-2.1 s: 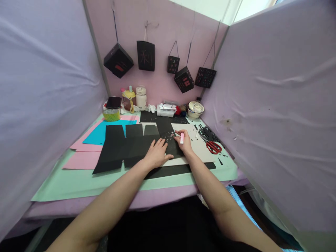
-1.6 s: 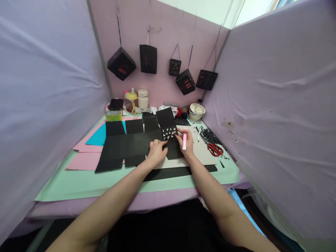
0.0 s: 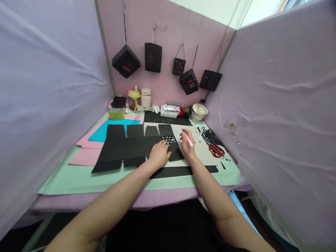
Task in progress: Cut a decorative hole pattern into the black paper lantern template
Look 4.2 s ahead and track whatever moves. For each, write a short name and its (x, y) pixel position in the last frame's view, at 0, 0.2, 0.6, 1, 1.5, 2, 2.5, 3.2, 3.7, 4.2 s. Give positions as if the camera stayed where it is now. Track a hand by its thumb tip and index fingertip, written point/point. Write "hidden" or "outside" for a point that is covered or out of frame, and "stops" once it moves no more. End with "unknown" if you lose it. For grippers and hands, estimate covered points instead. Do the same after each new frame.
pink craft knife: (189, 141) (187, 137) (183, 139) (182, 139) (182, 140) (182, 142) stops
right hand: (183, 133)/(181, 131) (178, 135)/(177, 134) (175, 141)/(175, 142) (174, 141)/(176, 143) stops

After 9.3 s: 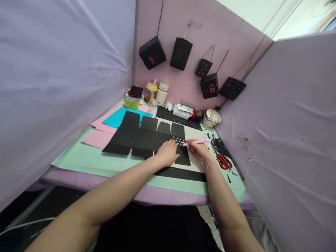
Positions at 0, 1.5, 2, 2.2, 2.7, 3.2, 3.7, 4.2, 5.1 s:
right hand: (188, 143)/(187, 142) (186, 142)/(187, 144) (186, 143)/(187, 145) (186, 143)/(187, 146) (186, 143)/(187, 146) (187, 143)/(187, 145) (194, 138)/(194, 144) (188, 140)/(187, 143) (186, 141)/(185, 144)

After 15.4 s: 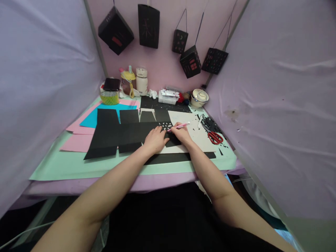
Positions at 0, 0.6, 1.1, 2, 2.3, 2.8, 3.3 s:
pink craft knife: (180, 126) (180, 127) (180, 127) (181, 127) (182, 127) (174, 133) (185, 128)
right hand: (172, 129)/(174, 130) (173, 128)/(175, 130) (173, 129)/(175, 130) (173, 129)/(174, 131) (173, 126)/(173, 128) (169, 131)/(165, 128) (180, 122)/(179, 119)

